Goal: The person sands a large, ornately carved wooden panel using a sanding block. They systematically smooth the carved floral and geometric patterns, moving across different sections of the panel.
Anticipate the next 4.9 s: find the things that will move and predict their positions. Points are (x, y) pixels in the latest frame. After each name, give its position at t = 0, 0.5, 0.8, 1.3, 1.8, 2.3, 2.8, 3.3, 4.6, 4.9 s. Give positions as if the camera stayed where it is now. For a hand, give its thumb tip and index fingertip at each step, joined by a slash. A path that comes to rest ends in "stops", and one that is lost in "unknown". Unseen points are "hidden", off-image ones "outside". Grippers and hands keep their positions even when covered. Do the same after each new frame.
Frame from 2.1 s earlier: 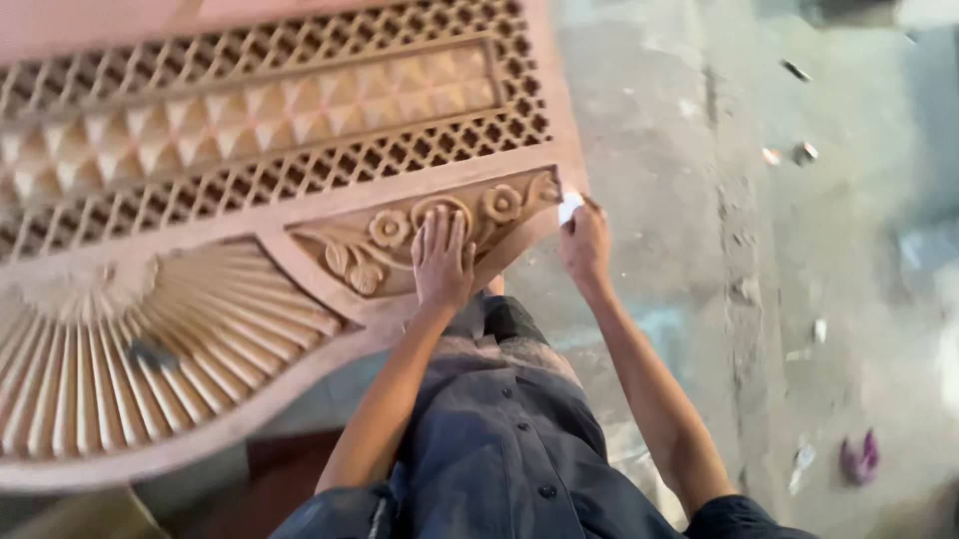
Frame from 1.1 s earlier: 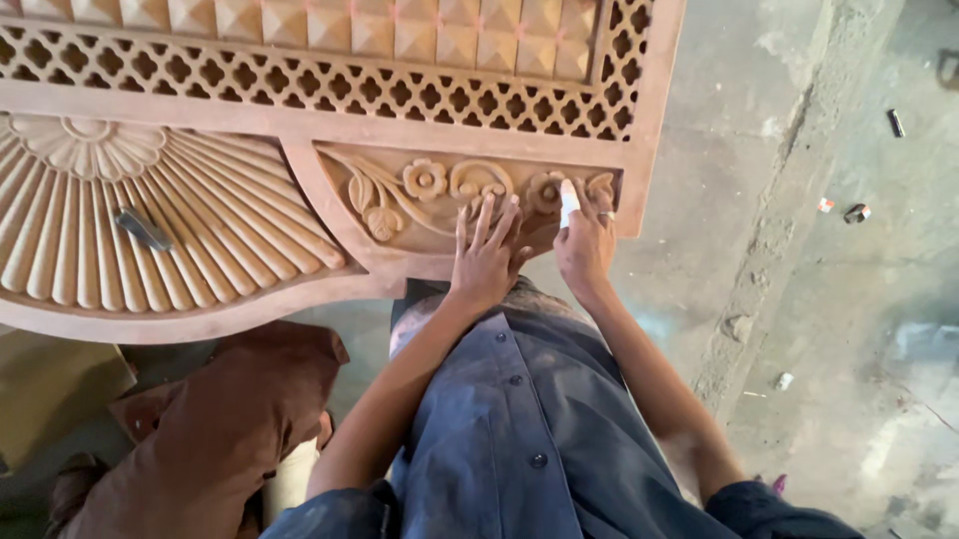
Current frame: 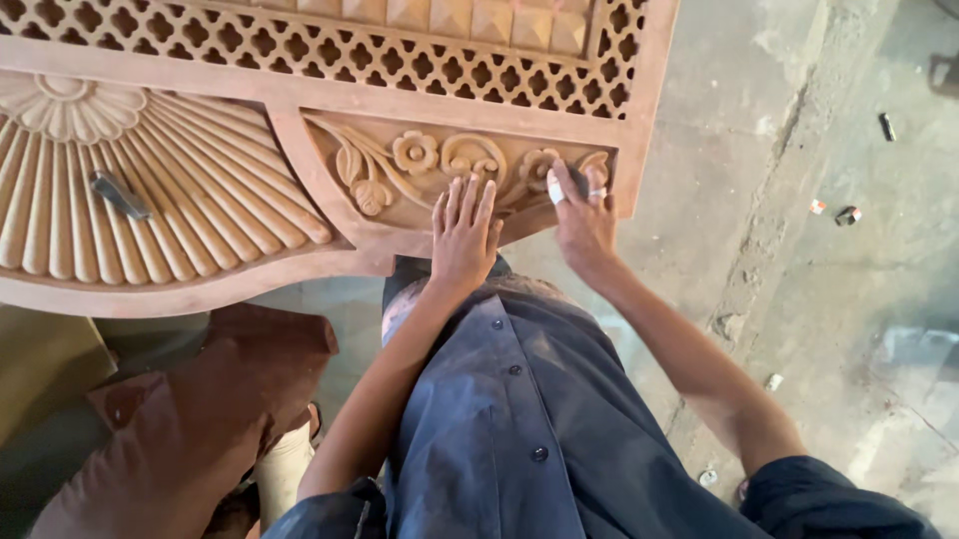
small folded gray sandpaper: (574, 183) (527, 236) (556, 214) (581, 166) (594, 160) (582, 182) (566, 197) (571, 164) hidden hidden
left hand: (498, 225)/(488, 184) (513, 209)/(515, 213) (533, 210)/(527, 198) (522, 197)/(513, 166) (528, 194)/(515, 165) (529, 195)/(514, 164) (581, 188)/(571, 186) (579, 172)/(562, 165) (580, 173)/(571, 165) (584, 176)/(576, 163)
right hand: (567, 222)/(550, 177) (522, 251)/(527, 212) (552, 208)/(571, 202) (583, 184)/(596, 142) (588, 202)/(578, 159) (559, 216)/(584, 170) (565, 241)/(588, 183) (630, 158)/(658, 153) (630, 152)/(665, 149) (629, 155)/(664, 149)

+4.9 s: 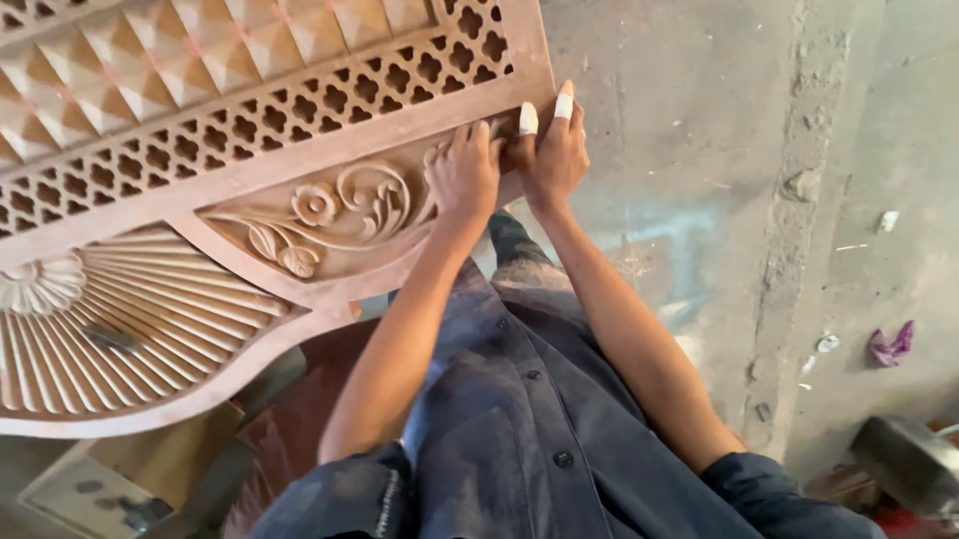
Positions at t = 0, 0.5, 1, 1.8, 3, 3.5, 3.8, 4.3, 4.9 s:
left hand: (494, 155)/(480, 145) (484, 169)/(475, 155) (481, 168)/(482, 161) (461, 198)/(459, 191) (502, 137)/(485, 134) (500, 133)/(493, 125) (501, 139)/(492, 131) (496, 151)/(483, 149) (493, 143)/(494, 133)
right hand: (529, 115)/(571, 86) (543, 109)/(572, 83) (537, 109)/(572, 85) (537, 112)/(566, 87) (552, 113)/(581, 87) (541, 112)/(573, 84) (534, 117)/(570, 89) (554, 108)/(575, 86) (550, 109)/(575, 84)

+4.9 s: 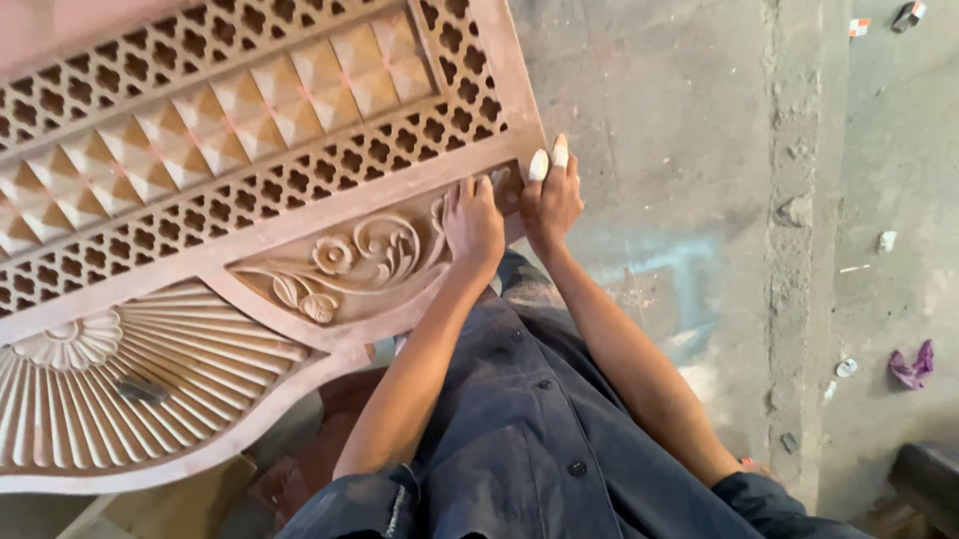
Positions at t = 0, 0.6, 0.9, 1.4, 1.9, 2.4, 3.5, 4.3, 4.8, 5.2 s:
small folded gray sandpaper: (495, 199) (494, 207) (494, 210) (495, 201) (489, 192) (490, 200) (499, 211) (507, 199) (508, 208) (520, 205)
left hand: (494, 195)/(494, 186) (507, 189)/(507, 177) (501, 214)/(493, 217) (470, 211)/(469, 205) (427, 242)/(400, 228) (433, 245)/(399, 232) (443, 245)/(406, 229) (452, 242)/(414, 225) stops
right hand: (542, 162)/(563, 140) (537, 161)/(560, 138) (538, 164)/(554, 140) (499, 207)/(489, 190) (515, 205)/(491, 185) (509, 216)/(492, 202) (529, 234)/(518, 214) (509, 209)/(498, 190) (530, 222)/(513, 199) (533, 213)/(527, 202)

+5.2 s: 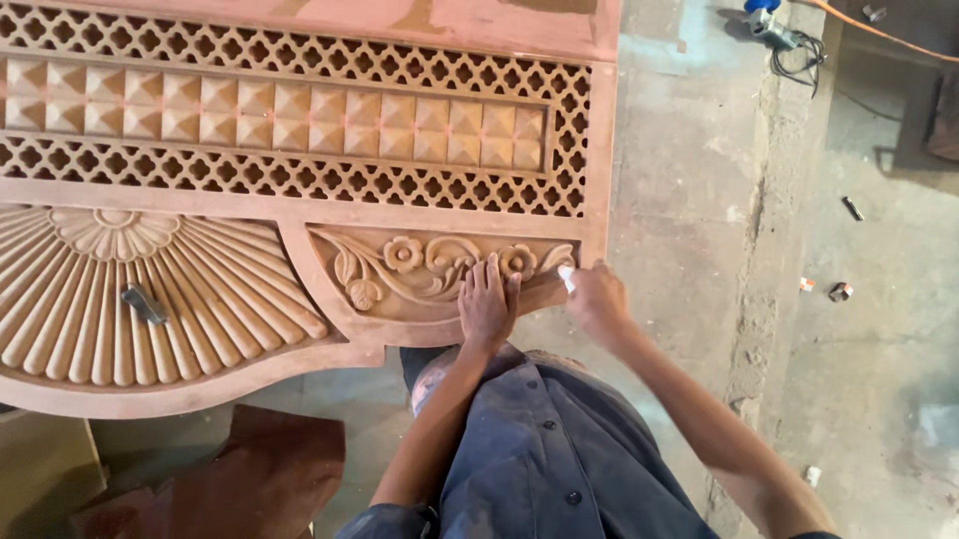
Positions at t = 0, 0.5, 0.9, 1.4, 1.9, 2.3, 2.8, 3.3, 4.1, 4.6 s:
small folded gray sandpaper: (569, 275) (572, 264) (563, 269) (564, 250) (556, 288) (540, 283) (534, 292) (534, 293) (422, 322) (420, 321)
left hand: (518, 277)/(494, 254) (547, 315)/(539, 280) (560, 322)/(553, 291) (534, 302)/(527, 296) (506, 314)/(500, 296) (461, 333)/(456, 311) (430, 336)/(426, 314) (403, 334)/(397, 314) (355, 350)/(346, 333) (352, 345)/(343, 327)
right hand: (578, 285)/(575, 276) (583, 277)/(578, 270) (572, 286)/(574, 274) (575, 262)/(561, 248) (568, 298)/(554, 282) (564, 286)/(539, 276) (552, 298)/(532, 289) (553, 298)/(535, 290) (426, 328)/(414, 316) (435, 331)/(419, 319)

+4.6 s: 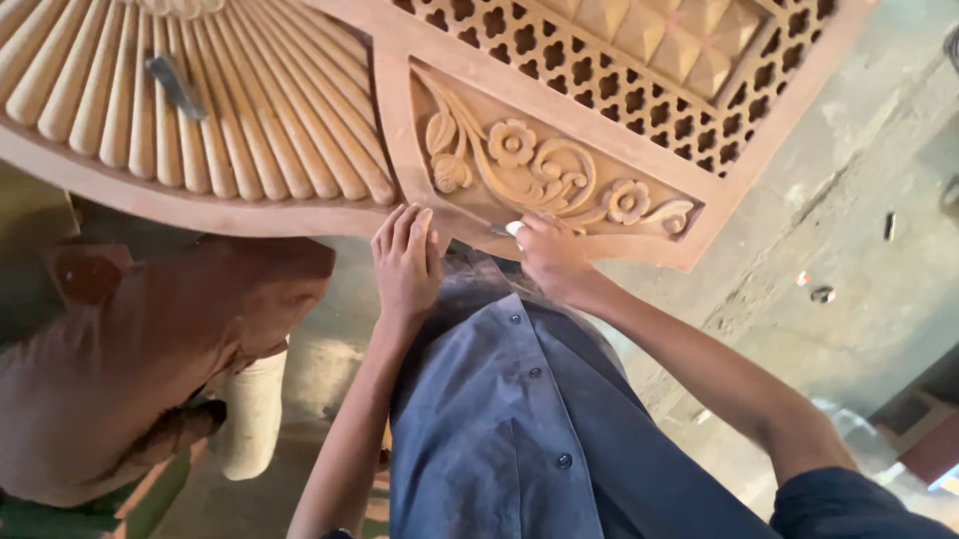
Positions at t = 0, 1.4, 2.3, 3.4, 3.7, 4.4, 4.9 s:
small folded gray sandpaper: (505, 229) (560, 240) hidden hidden hidden hidden (651, 212)
left hand: (431, 235)/(427, 210) (611, 250)/(624, 229) (653, 261)/(668, 244) (671, 219)/(662, 204) (693, 208)/(689, 195) (637, 224)/(633, 216) (663, 221)/(640, 198)
right hand: (519, 247)/(505, 226) (731, 239)/(753, 235) (739, 228)/(726, 215) (739, 224)/(739, 216) stops

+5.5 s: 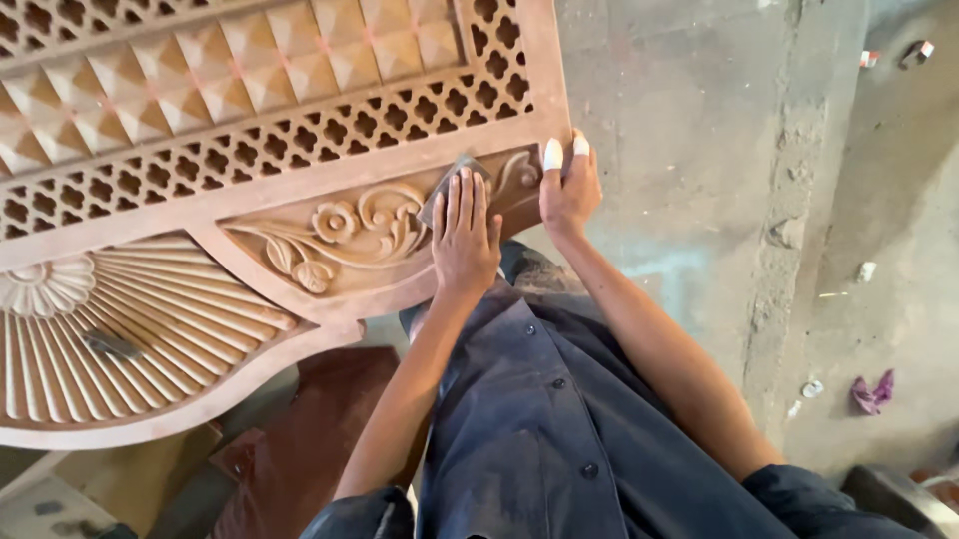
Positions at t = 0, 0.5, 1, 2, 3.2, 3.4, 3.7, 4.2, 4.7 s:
small folded gray sandpaper: (451, 186) (452, 207) (444, 195) (488, 182) (488, 175) (465, 175) (491, 176) (484, 171) (477, 166)
left hand: (492, 223)/(472, 184) (491, 230)/(472, 188) (488, 225)/(463, 185) (478, 232)/(457, 201) (436, 219)/(403, 193) (436, 217)/(405, 195) (439, 217)/(408, 193) (439, 219)/(408, 196) (422, 228)/(394, 206)
right hand: (555, 143)/(573, 127) (549, 143)/(572, 126) (549, 145)/(572, 128) (495, 188)/(497, 151) (487, 179)/(470, 154) (479, 182)/(454, 160) (490, 190)/(475, 155) (492, 185)/(457, 159) (478, 176)/(457, 152)

